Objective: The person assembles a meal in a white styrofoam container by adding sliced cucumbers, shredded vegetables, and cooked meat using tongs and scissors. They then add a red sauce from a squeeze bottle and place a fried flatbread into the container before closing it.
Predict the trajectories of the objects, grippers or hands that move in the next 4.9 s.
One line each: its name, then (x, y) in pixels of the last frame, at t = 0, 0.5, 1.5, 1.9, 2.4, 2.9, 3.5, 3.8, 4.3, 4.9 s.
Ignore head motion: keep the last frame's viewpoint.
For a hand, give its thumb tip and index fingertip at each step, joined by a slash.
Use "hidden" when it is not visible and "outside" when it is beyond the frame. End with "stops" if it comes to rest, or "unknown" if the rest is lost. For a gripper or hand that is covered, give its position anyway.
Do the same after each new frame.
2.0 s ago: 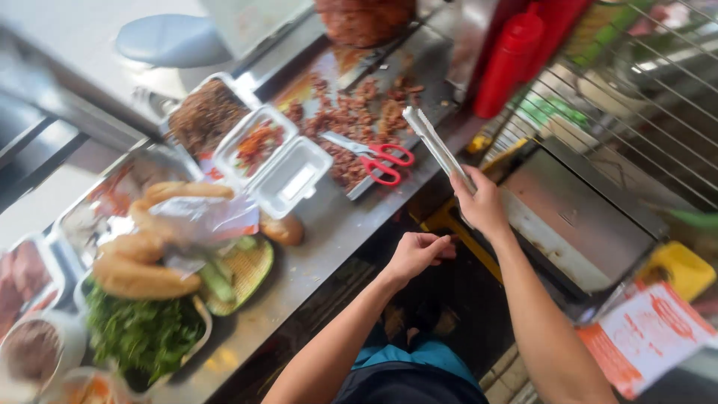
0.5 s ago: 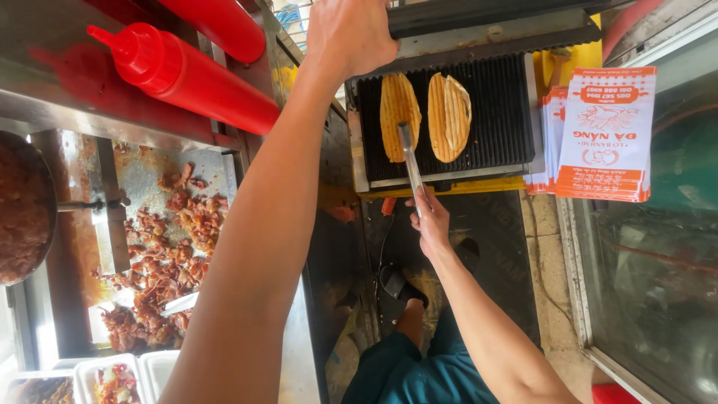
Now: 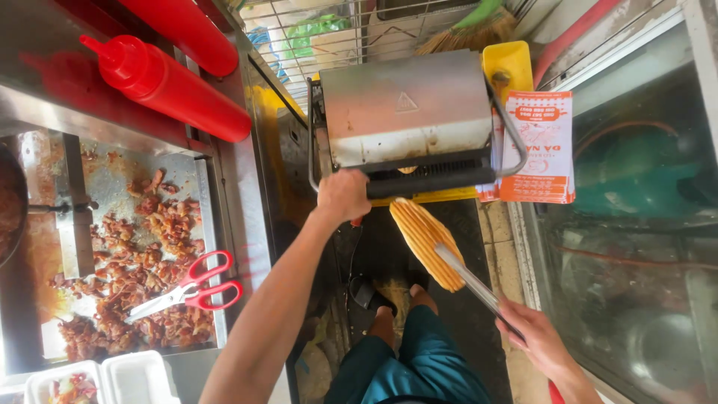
metal tongs: (480, 292) (417, 210) outside outside outside outside outside outside outside outside
red-handled scissors: (188, 292) (188, 292) (214, 293) (148, 290) (136, 305) (171, 363) outside outside (186, 396) (195, 398)
ridged toasted flatbread: (427, 242) (335, 185) outside outside outside outside outside outside outside outside
metal sandwich press lid: (406, 114) (388, 130) stops
left hand: (361, 196)/(360, 190) (375, 220)/(367, 212) outside outside outside outside outside outside outside outside
right hand: (502, 307)/(490, 300) (458, 227)/(442, 228) (249, 314)/(221, 274) (157, 312)/(148, 308) (148, 334)/(142, 321) (176, 391)/(183, 372) outside outside outside outside

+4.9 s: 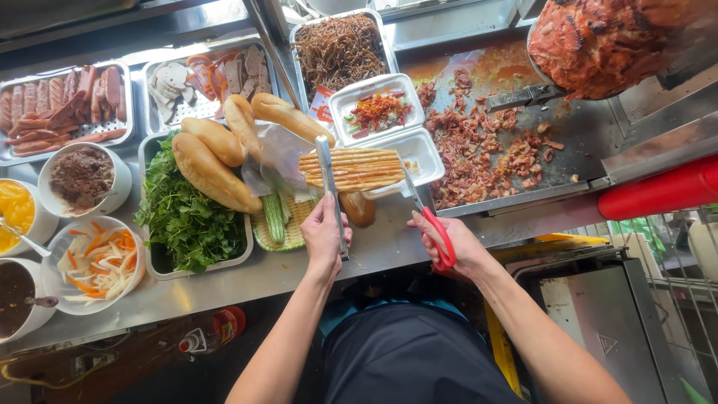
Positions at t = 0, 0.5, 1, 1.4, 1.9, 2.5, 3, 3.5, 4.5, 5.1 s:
metal tongs: (332, 196) (342, 192) (347, 194) (352, 194) (349, 195) (357, 199) (359, 194) (355, 203) (372, 186) (348, 181)
red-handled scissors: (424, 211) (427, 210) (427, 215) (423, 208) (423, 206) (412, 207) (410, 214) (401, 207) (426, 206) (439, 206)
ridged toasted flatbread: (352, 169) (361, 166) (357, 160) (364, 162) (360, 165) (368, 170) (360, 165) (362, 172) (394, 163) (376, 167)
left hand: (330, 195)/(337, 193) (340, 191)/(347, 190) (342, 189)/(356, 206) (350, 190)/(357, 188) (346, 194)/(353, 191) (354, 196)/(359, 195) (355, 191)/(361, 189) (352, 198)/(356, 197) (369, 181)/(380, 189) (348, 178)/(354, 187)
right hand: (415, 213)/(411, 227) (417, 214)/(411, 226) (425, 221)/(409, 236) (416, 214)/(407, 226) (416, 210)/(409, 225) (407, 210)/(399, 224) (406, 220)/(398, 232) (392, 212)/(389, 226) (421, 206)/(411, 221) (436, 214)/(442, 229)

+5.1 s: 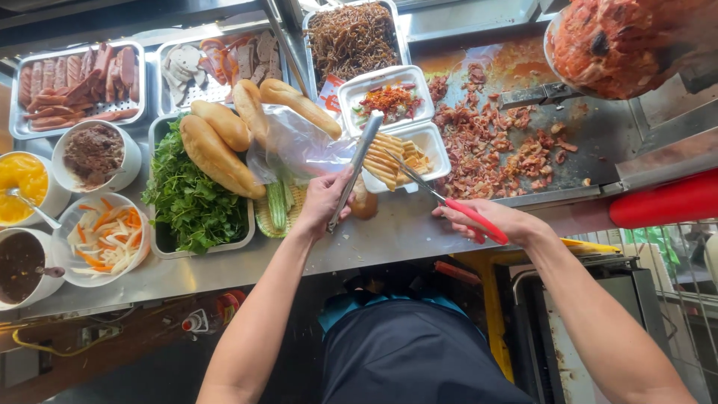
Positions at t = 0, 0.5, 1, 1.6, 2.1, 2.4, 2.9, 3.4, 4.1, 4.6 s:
metal tongs: (355, 171) (357, 169) (364, 169) (358, 190) (383, 177) (391, 173) (381, 175) (384, 196) (364, 214) (359, 216)
red-handled scissors: (444, 201) (434, 199) (425, 213) (405, 198) (428, 207) (437, 202) (431, 211) (428, 199) (423, 198) (420, 199)
ridged toasted flatbread: (384, 158) (388, 162) (382, 140) (378, 161) (397, 153) (402, 155) (393, 157) (402, 155) stops
left hand: (354, 167)/(360, 177) (356, 165)/(363, 177) (360, 166)/(373, 174) (355, 186)/(360, 185) (380, 175)/(389, 176) (390, 170)/(403, 179) (378, 171)/(388, 175) (384, 193)/(390, 197) (364, 205)/(367, 209) (360, 208)/(364, 217)
right hand: (440, 209)/(446, 224) (429, 211)/(445, 223) (421, 221)/(413, 227) (396, 202)/(393, 218) (424, 212)/(414, 224) (427, 205)/(420, 219) (423, 213)/(413, 227) (416, 203)/(412, 220) (414, 199)/(423, 230) (408, 205)/(418, 225)

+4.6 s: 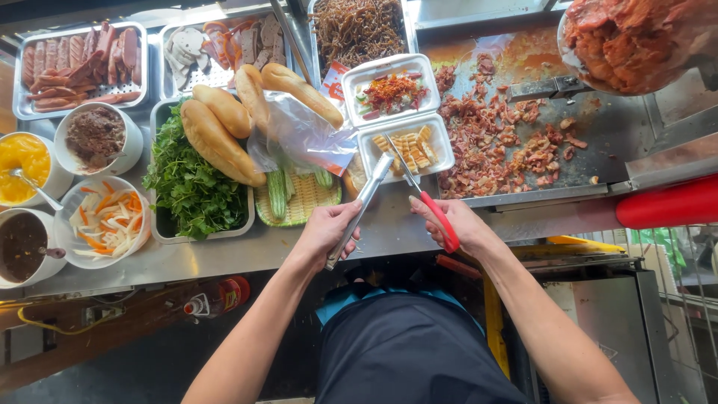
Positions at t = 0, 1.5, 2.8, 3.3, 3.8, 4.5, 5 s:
metal tongs: (360, 209) (367, 184) (501, 170) (494, 172) stops
red-handled scissors: (422, 194) (450, 185) (530, 177) (524, 194) stops
red squeeze bottle: (669, 204) (669, 204) (669, 204) (717, 201) (514, 188) (447, 121) (461, 117)
left hand: (361, 201)/(365, 210) (368, 197)/(361, 192) (509, 199)/(490, 185) (494, 212)/(484, 193) (368, 187)/(362, 176) (377, 178)/(366, 161) (376, 179)/(365, 163)
right hand: (410, 200)/(420, 220) (440, 208)/(461, 204) (522, 207)/(541, 185) (705, 211)/(660, 206) (569, 183)/(535, 159) (416, 140)/(440, 103) (429, 130)/(456, 88)

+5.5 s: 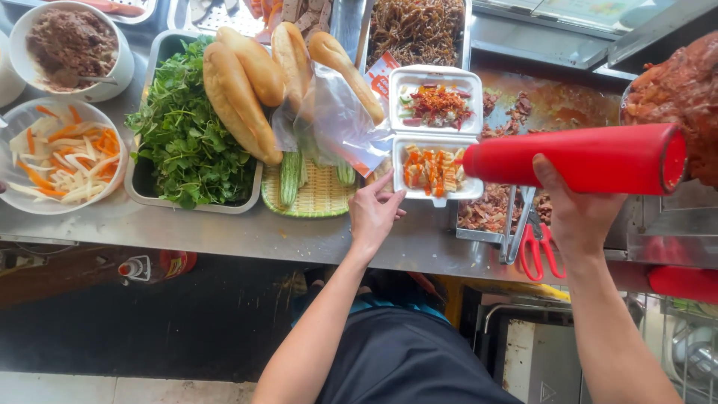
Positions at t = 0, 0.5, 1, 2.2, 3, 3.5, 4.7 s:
red squeeze bottle: (574, 159) (591, 181) (583, 239) (651, 280) stops
red squeeze bottle: outside outside outside hidden (513, 147) (516, 144) (582, 188)
left hand: (406, 191)/(393, 169) (398, 191)/(391, 175) (619, 279)/(585, 219) (567, 274)/(564, 254) (398, 190)/(394, 178) (397, 189)/(394, 178) (397, 193)/(399, 195)
right hand: (542, 164)/(585, 133) (573, 176)/(602, 166) (644, 256)/(583, 238) outside (462, 178)/(520, 141) (480, 164)/(518, 128) (578, 179)/(597, 175)

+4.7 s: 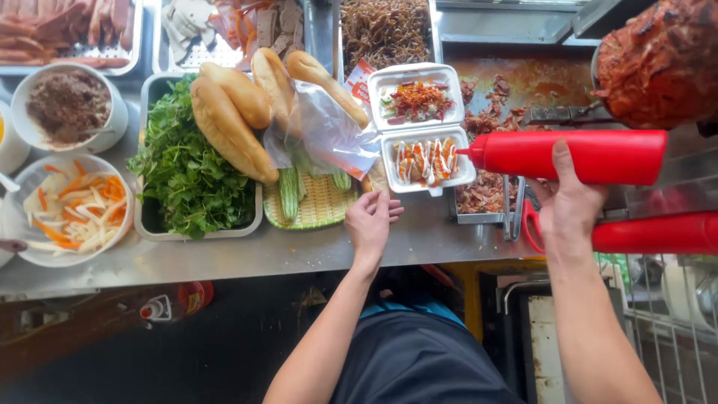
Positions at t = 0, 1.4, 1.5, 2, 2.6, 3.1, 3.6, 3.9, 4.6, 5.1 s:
ridged toasted flatbread: (425, 160) (425, 160) (425, 160) (423, 169) (444, 185) hidden hidden hidden hidden hidden
white styrofoam clamshell container: (421, 129) (421, 129) (421, 129) (429, 138) (482, 172) (470, 180) (466, 191) (444, 215) (412, 240) (416, 274)
red squeeze bottle: (564, 156) outside hidden hidden hidden hidden hidden hidden hidden hidden
clear plastic bag: (323, 132) (323, 132) (323, 132) (323, 132) (323, 132) (323, 132) (323, 132) (323, 132) (343, 122) (321, 138)
left hand: (389, 192)/(392, 194) (435, 196)/(438, 191) (433, 196)/(434, 190) (425, 203)/(423, 197) (418, 184)/(418, 177) (433, 176)/(431, 168) (424, 192)/(424, 182) (407, 210)/(389, 191) (320, 103)/(321, 106) (288, 147)/(272, 111)
right hand: (556, 147)/(575, 142) (624, 232)/(601, 248) (554, 175)/(534, 181) (447, 77)/(454, 81) (542, 165)/(530, 160) (470, 173)/(470, 160) (456, 197)/(464, 177) (448, 220)/(457, 201) (435, 238)/(454, 222) (347, 132)/(340, 129)

